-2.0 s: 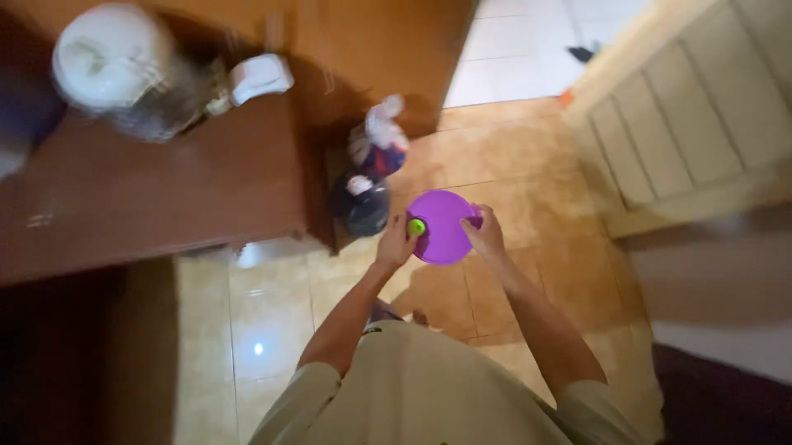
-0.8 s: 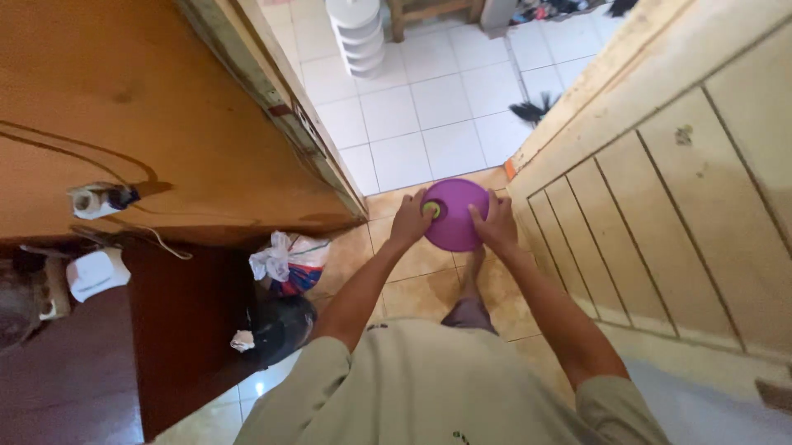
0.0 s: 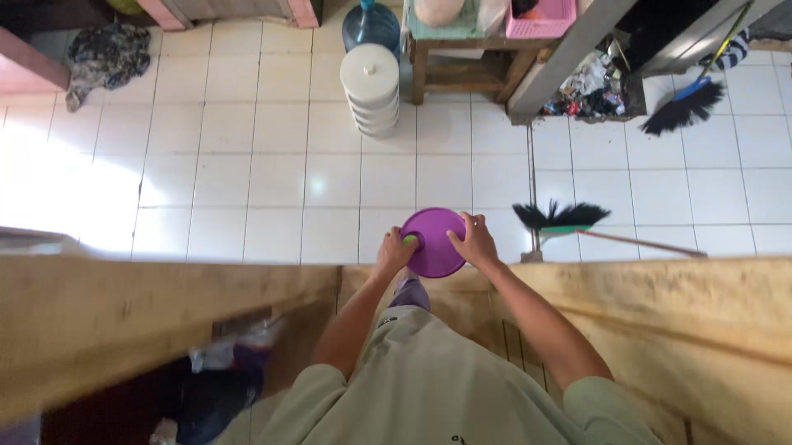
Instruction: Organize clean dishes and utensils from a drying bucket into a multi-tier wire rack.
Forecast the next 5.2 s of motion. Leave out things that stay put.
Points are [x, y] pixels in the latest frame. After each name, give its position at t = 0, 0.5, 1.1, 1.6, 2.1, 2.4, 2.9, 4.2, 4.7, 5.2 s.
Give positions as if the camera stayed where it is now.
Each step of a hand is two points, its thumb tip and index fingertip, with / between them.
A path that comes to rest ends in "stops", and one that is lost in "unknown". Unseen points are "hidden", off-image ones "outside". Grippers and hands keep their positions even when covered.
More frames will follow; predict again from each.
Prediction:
purple lidded container: [434, 242] [414, 170] [410, 104] [378, 63] [291, 23] [284, 9] outside outside outside outside
left hand: [415, 239]/[399, 228] [398, 157]/[378, 155] [391, 89]/[374, 92] [352, 47]/[342, 53] [260, 4]/outside outside outside outside outside outside
right hand: [448, 234]/[463, 212] [430, 140]/[440, 126] [422, 63]/[428, 51] [385, 10]/[391, 1] outside outside outside outside outside outside

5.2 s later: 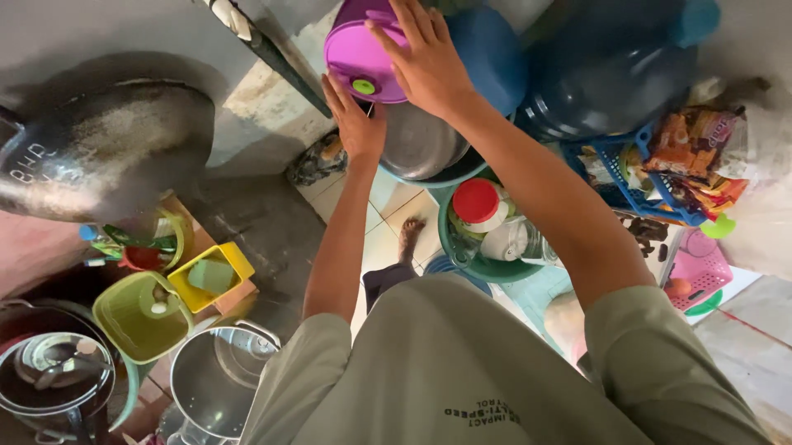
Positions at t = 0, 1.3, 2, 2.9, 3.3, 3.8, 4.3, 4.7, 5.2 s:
green plastic basin: [497, 229] [500, 223] [490, 234] [482, 241] stops
clear glass jar: [530, 242] [530, 242] [530, 242] [530, 242] [522, 250] [521, 257] [521, 265] [519, 263] [516, 260]
left hand: [380, 100]/[327, 70] [460, 196]/[450, 189] [446, 201]/[439, 197] [450, 221]/[429, 218] [444, 214]/[430, 216] [440, 213]/[429, 215] [436, 213]/[427, 213] stops
right hand: [396, 60]/[373, 22] [560, 264]/[548, 259] [550, 255]/[546, 264] [542, 249]/[528, 262] [503, 250]/[547, 244] [508, 258]/[551, 256] [508, 265]/[549, 268] [506, 263]/[547, 268] [498, 257]/[545, 266]

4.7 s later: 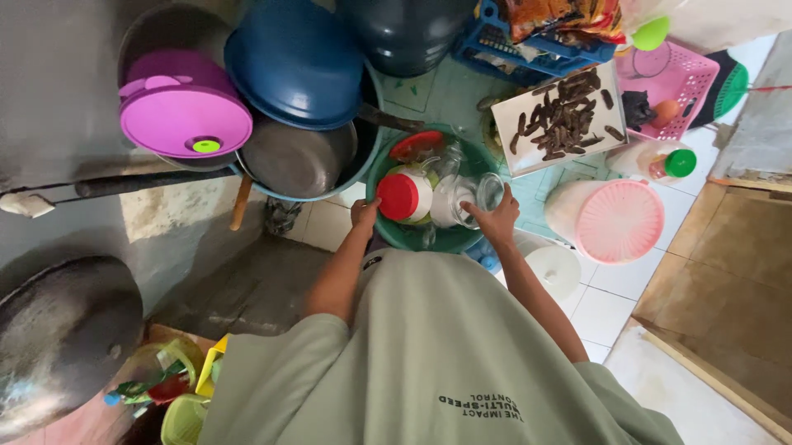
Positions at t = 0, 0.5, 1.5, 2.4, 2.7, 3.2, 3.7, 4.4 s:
green plastic basin: [433, 190] [437, 189] [437, 192] [436, 199] [434, 203] [442, 228] [457, 283] [445, 406]
clear glass jar: [479, 195] [475, 193] [472, 197] [470, 200] [468, 211] [481, 253] [494, 318] outside
large stemmed glass goblet: hidden hidden [456, 148] [462, 151] [459, 157] [458, 180] [454, 240] [414, 383]
small clear glass: [426, 235] [426, 235] [423, 235] [418, 238] [415, 249] [435, 308] [469, 387] outside
left hand: [380, 197]/[373, 200] [382, 199]/[372, 199] [372, 189]/[373, 189] [378, 201]/[383, 217] [376, 209]/[382, 225] [387, 244]/[394, 258] [411, 313]/[418, 316] outside/[443, 430]
right hand: [463, 206]/[508, 183] [455, 203]/[508, 182] [486, 156]/[493, 154] [479, 154]/[489, 161] [478, 159]/[485, 168] [477, 179]/[488, 183] [475, 230]/[486, 228] [418, 378]/[426, 363]

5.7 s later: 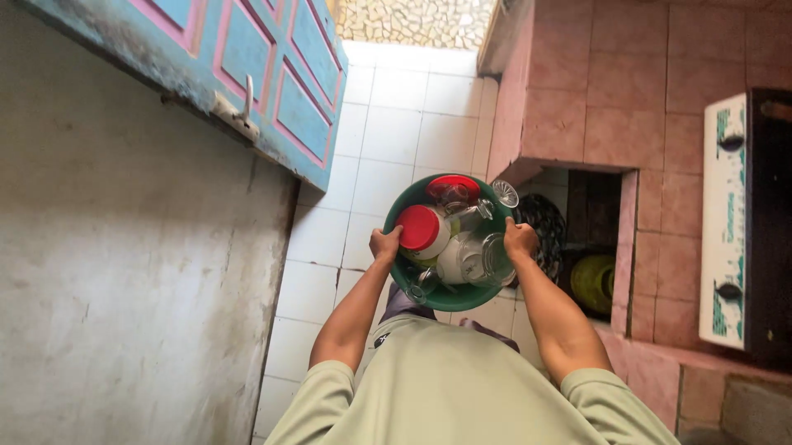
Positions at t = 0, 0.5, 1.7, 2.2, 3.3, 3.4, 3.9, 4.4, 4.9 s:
green plastic basin: [449, 242] [422, 125] outside outside outside outside outside stops
clear glass jar: [488, 260] [458, 129] outside outside outside outside outside outside outside
large stemmed glass goblet: [484, 210] [452, 79] outside outside outside outside outside outside outside
small footed glass: [453, 200] [420, 60] outside outside outside outside outside outside outside
small clear glass: [421, 286] [394, 137] outside outside outside outside outside stops
left hand: [403, 225]/[388, 232] [372, 94]/[361, 107] outside outside outside outside outside outside outside
right hand: [507, 214]/[515, 225] [472, 77]/[478, 94] outside outside outside outside outside outside outside

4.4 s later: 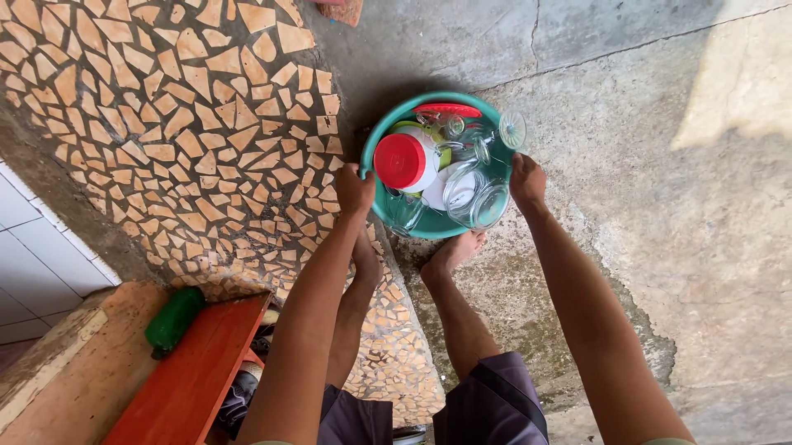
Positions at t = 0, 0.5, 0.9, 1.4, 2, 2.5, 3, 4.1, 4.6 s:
large stemmed glass goblet: [489, 140] [483, 146] [486, 146] [499, 135] [537, 194] [582, 393] hidden hidden hidden
small footed glass: [449, 127] [447, 134] [445, 136] [449, 170] [425, 214] outside hidden hidden hidden
left hand: [372, 170]/[359, 165] [459, 186]/[459, 159] [459, 183]/[451, 147] [461, 189]/[438, 158] [444, 222]/[429, 200] outside unknown
right hand: [517, 152]/[514, 164] [488, 159]/[498, 157] [485, 133]/[495, 141] [506, 125]/[511, 117] [576, 168]/[541, 178] [641, 386]/[600, 397] unknown

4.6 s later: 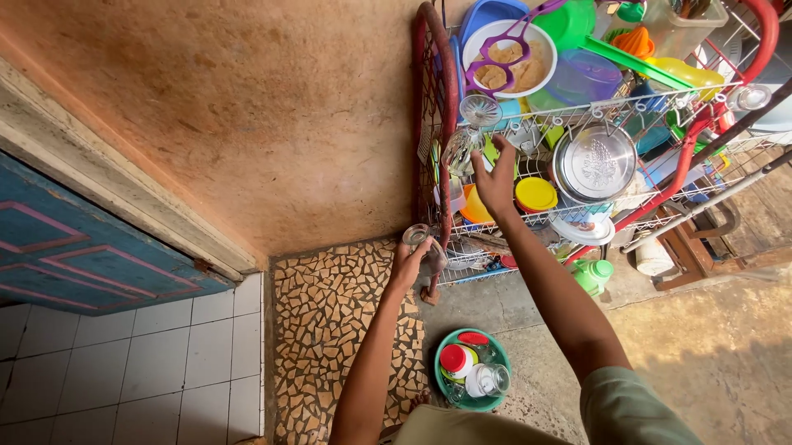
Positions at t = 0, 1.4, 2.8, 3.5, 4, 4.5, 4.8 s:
small footed glass: [423, 244] [507, 133] hidden hidden hidden hidden hidden
small clear glass: [453, 390] [453, 390] [453, 390] [453, 390] [453, 390] [459, 392] [473, 356]
left hand: [429, 240]/[430, 234] [493, 162]/[489, 154] [442, 347]/[439, 348] [466, 400]/[459, 389] [462, 403]/[446, 396] [460, 405]/[453, 392] [462, 379]/[459, 356]
right hand: [475, 153]/[496, 136] [496, 153]/[507, 114] [499, 345]/[507, 341] [482, 391]/[478, 371] [468, 387]/[459, 378] [467, 388]/[454, 379] [475, 364]/[470, 346]

